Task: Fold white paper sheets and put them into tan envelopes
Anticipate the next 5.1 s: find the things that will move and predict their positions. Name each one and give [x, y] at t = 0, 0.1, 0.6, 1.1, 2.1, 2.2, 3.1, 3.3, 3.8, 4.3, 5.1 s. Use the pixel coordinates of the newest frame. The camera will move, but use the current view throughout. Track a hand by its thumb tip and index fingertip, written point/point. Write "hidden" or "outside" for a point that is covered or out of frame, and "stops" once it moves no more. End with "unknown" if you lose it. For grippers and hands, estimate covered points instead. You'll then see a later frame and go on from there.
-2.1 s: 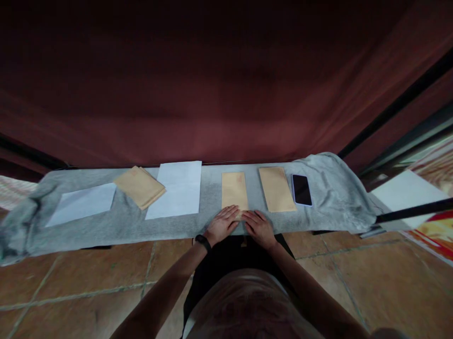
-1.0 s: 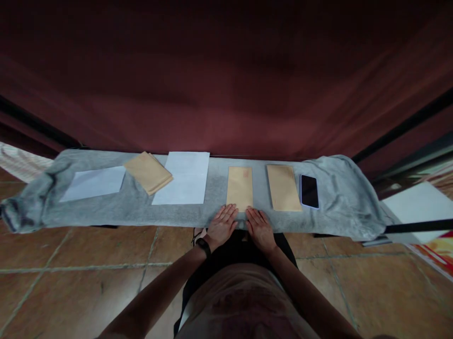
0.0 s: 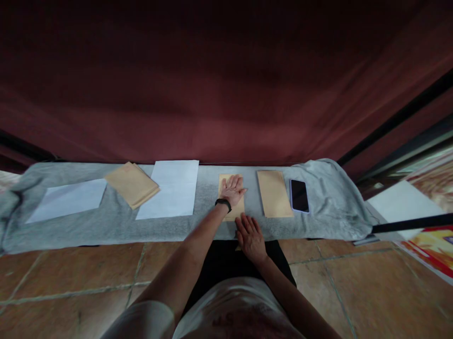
tan envelope: [231, 196] [232, 196] [230, 197] [230, 198] [233, 188] [240, 187] [234, 196] stops
left hand: [245, 191]/[244, 179] [245, 193]/[245, 182] [234, 231]/[238, 216] [228, 233]/[227, 216] [237, 214]/[230, 202] [237, 213]/[230, 202] [233, 213]/[233, 201] [241, 203]/[240, 191] [245, 189]/[246, 179] [245, 206]/[247, 195] [243, 232]/[248, 216]
right hand: [239, 233]/[236, 219] [239, 233]/[236, 219] [239, 234]/[237, 221] [239, 234]/[237, 221] [236, 218]/[234, 214] unknown

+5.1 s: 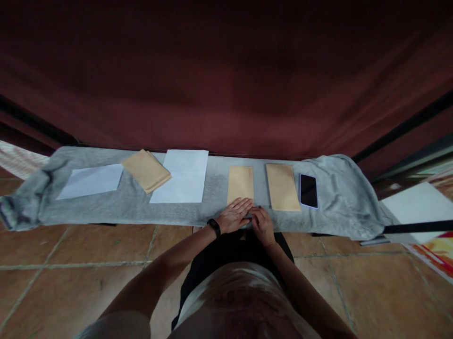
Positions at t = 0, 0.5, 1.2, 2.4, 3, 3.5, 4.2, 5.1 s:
left hand: [249, 222]/[255, 206] [247, 232]/[251, 216] [248, 231]/[253, 213] [247, 231]/[252, 213] [246, 231]/[250, 216] [246, 231]/[248, 216] [234, 223]/[234, 210] [232, 212]/[236, 206]
right hand: [254, 218]/[247, 214] [246, 211]/[241, 201] [242, 185]/[245, 175] [234, 183]/[236, 173] [233, 198]/[230, 188] [239, 203]/[239, 192] [247, 224]/[247, 210] [251, 203]/[253, 200]

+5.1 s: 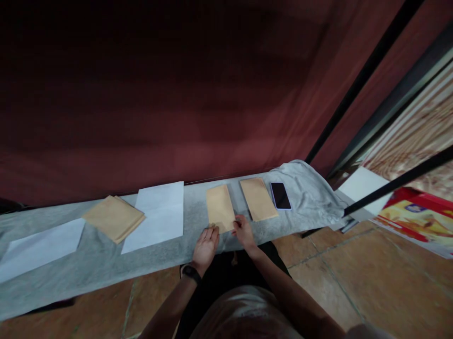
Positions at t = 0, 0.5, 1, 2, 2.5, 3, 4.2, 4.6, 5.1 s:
tan envelope: [221, 208] [255, 198] [258, 199] stops
white paper sheet: [157, 215] [157, 215] [157, 215] [156, 214] [170, 215] [204, 221] [210, 213] stops
left hand: [217, 237]/[220, 229] [214, 240]/[219, 230] [213, 239]/[216, 229] [183, 232]/[181, 230] [197, 231]/[199, 228] [235, 240]/[239, 235] [218, 231]/[216, 218] [206, 228]/[198, 218] [206, 230]/[199, 219]
right hand: [232, 222]/[234, 218] [272, 208]/[272, 206] [277, 211]/[276, 210] [241, 233]/[236, 228] [241, 233]/[236, 228] [231, 222]/[231, 222] [213, 225]/[209, 217] [220, 224]/[223, 211] [226, 221]/[230, 209]

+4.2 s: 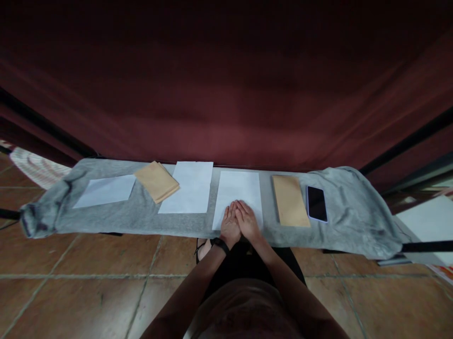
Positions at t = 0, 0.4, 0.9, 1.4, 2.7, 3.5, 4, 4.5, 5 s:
left hand: [240, 219]/[241, 205] [230, 212]/[224, 201] [230, 214]/[225, 201] [232, 211]/[227, 199] [236, 182]/[233, 174] [242, 186]/[240, 177] [253, 194]/[255, 185] [246, 182]/[247, 174] [236, 206]/[240, 197]
right hand: [238, 211]/[235, 203] [244, 212]/[249, 200] [251, 212]/[257, 201] [248, 211]/[254, 200] [243, 182]/[243, 175] [235, 228]/[232, 214] unknown

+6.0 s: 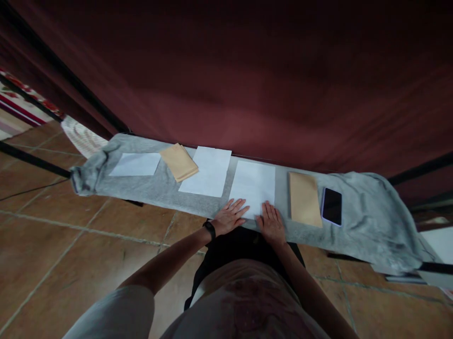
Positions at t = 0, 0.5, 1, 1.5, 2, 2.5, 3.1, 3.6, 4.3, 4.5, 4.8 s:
left hand: [244, 221]/[249, 209] [252, 220]/[255, 208] [239, 216]/[239, 203] [237, 216]/[240, 208] [234, 216]/[240, 216] [233, 206]/[230, 191] [232, 198]/[231, 186] [250, 196]/[252, 184] [250, 196]/[251, 185] [249, 199]/[252, 187] [248, 194]/[247, 182]
right hand: [258, 218]/[263, 205] [253, 210]/[251, 200] [265, 213]/[269, 201] [265, 217]/[268, 206] [270, 227]/[270, 211] [277, 208]/[274, 208] [274, 202]/[277, 193] [250, 191]/[249, 183] [263, 192]/[268, 184] [249, 191]/[250, 183] [258, 191]/[263, 182]

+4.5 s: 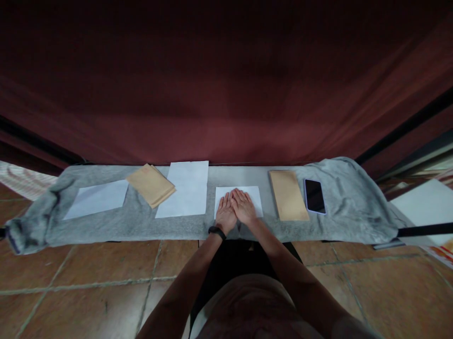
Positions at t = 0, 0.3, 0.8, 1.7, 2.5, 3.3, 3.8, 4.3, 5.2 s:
white paper sheet: [238, 202] [238, 201] [238, 202] [238, 202] [238, 202] [237, 202] [237, 186] [246, 203] [243, 204]
left hand: [236, 209]/[237, 195] [233, 203]/[230, 191] [239, 211]/[239, 200] [243, 212]/[246, 200] [230, 201]/[229, 190] [220, 210]/[217, 198] [228, 197]/[224, 185] [227, 210]/[224, 194] [239, 205]/[236, 193]
right hand: [234, 200]/[233, 192] [243, 198]/[247, 188] [251, 204]/[258, 193] [248, 215]/[249, 202] [234, 204]/[235, 194] [254, 210]/[259, 198] [244, 203]/[240, 194] [257, 211]/[245, 216] [248, 200]/[251, 190]

